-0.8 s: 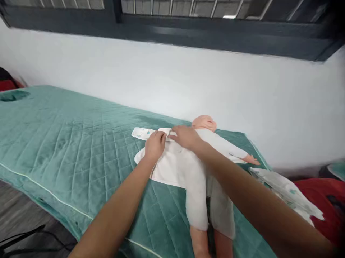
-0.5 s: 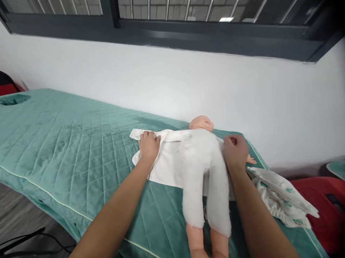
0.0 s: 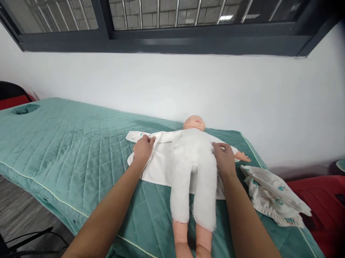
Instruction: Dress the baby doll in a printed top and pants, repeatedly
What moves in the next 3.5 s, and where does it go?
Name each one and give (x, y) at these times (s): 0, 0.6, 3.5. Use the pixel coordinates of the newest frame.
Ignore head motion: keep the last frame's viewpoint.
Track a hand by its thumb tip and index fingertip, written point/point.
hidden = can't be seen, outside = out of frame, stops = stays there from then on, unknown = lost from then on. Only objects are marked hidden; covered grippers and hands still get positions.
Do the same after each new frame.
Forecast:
baby doll with white cloth body: (193, 158) (185, 155) (172, 156)
white printed baby top: (175, 158) (182, 154) hidden
left hand: (154, 137)/(150, 142) (160, 135)/(160, 137) (220, 145)/(223, 143)
right hand: (213, 143)/(216, 145) (206, 142)/(210, 141) unknown

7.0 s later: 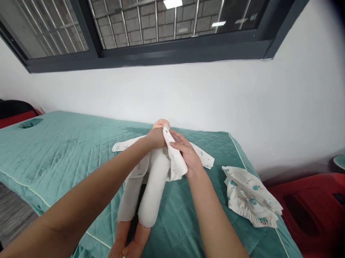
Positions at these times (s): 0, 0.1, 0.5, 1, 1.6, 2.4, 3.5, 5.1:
white printed baby top: (168, 155) (165, 155) (156, 153) (151, 156) (151, 154) (152, 157) (150, 157) (155, 144)
right hand: (171, 143)/(170, 130) (168, 145)/(168, 132) (152, 153)/(150, 143) (158, 148)/(155, 141) (167, 171)/(173, 157) (177, 187)/(179, 179) unknown

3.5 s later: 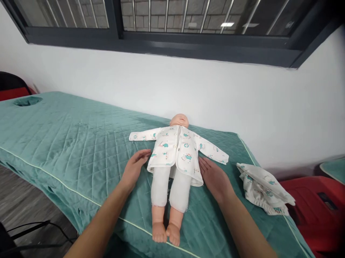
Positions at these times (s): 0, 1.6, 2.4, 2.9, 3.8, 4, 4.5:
white printed baby top: (177, 150) (186, 138) (192, 128) (226, 200) stops
white printed baby pants: (264, 188) (264, 188) (264, 188) (264, 188) (172, 233) (173, 183) (142, 194)
left hand: (148, 157)/(151, 151) (144, 127)/(140, 122) (175, 145)/(175, 146) unknown

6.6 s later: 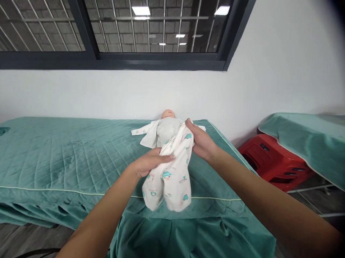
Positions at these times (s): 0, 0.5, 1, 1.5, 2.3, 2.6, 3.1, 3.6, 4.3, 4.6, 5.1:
white printed baby pants: (171, 168) (171, 168) (176, 173) (176, 176) (180, 157) (178, 149) (173, 148) (170, 146) stops
left hand: (177, 152)/(179, 151) (176, 145)/(179, 147) (186, 156)/(184, 157) (191, 162)/(189, 162) (186, 135)/(184, 135) (183, 129)/(181, 130) (172, 132)/(171, 130) (168, 128)/(168, 131) (168, 127)/(170, 131) (172, 135)/(172, 137) (168, 127)/(170, 132)
right hand: (184, 123)/(175, 127) (179, 152)/(173, 152) (189, 159)/(182, 161) (188, 165)/(185, 158) (192, 140)/(190, 138) (189, 132)/(188, 131) (184, 138)/(185, 132) (170, 131)/(173, 132) (172, 136)/(169, 135) (173, 127)/(172, 128) (170, 140)/(168, 139)

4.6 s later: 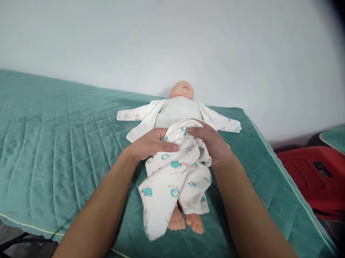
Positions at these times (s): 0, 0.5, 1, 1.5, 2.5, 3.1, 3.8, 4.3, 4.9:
white printed baby pants: (175, 172) (171, 171) (176, 170) (192, 210) (181, 211) (178, 203) (179, 176) (180, 170) (179, 179)
left hand: (181, 146)/(180, 145) (174, 125)/(177, 132) (176, 131)/(179, 133) (172, 204)/(179, 192) (152, 219)/(149, 221) (146, 170)/(148, 164) (155, 138)/(161, 133) (151, 140)/(159, 134) (155, 143)/(161, 138)
right hand: (187, 128)/(184, 127) (174, 159)/(169, 150) (176, 138)/(169, 134) (172, 171)/(173, 166) (175, 180)/(179, 177) (176, 183)/(173, 175) (185, 153)/(179, 152) (207, 134)/(203, 135) (190, 163)/(188, 157)

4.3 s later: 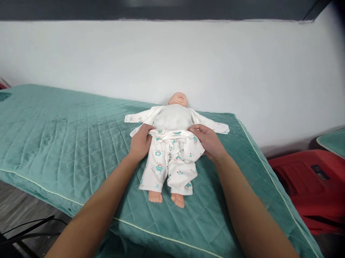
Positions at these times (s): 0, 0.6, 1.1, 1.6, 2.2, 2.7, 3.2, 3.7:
left hand: (149, 135)/(155, 130) (151, 136)/(156, 133) (168, 140)/(168, 137) (158, 119)/(154, 122) (156, 123)/(155, 126) (157, 125)/(155, 127) (156, 138)/(158, 129) (155, 135)/(156, 130)
right hand: (191, 129)/(190, 131) (177, 150)/(176, 146) (181, 139)/(186, 141) (195, 127)/(196, 130) (189, 136)/(191, 131) (193, 130)/(194, 132) (193, 136)/(193, 133) (193, 135)/(191, 136)

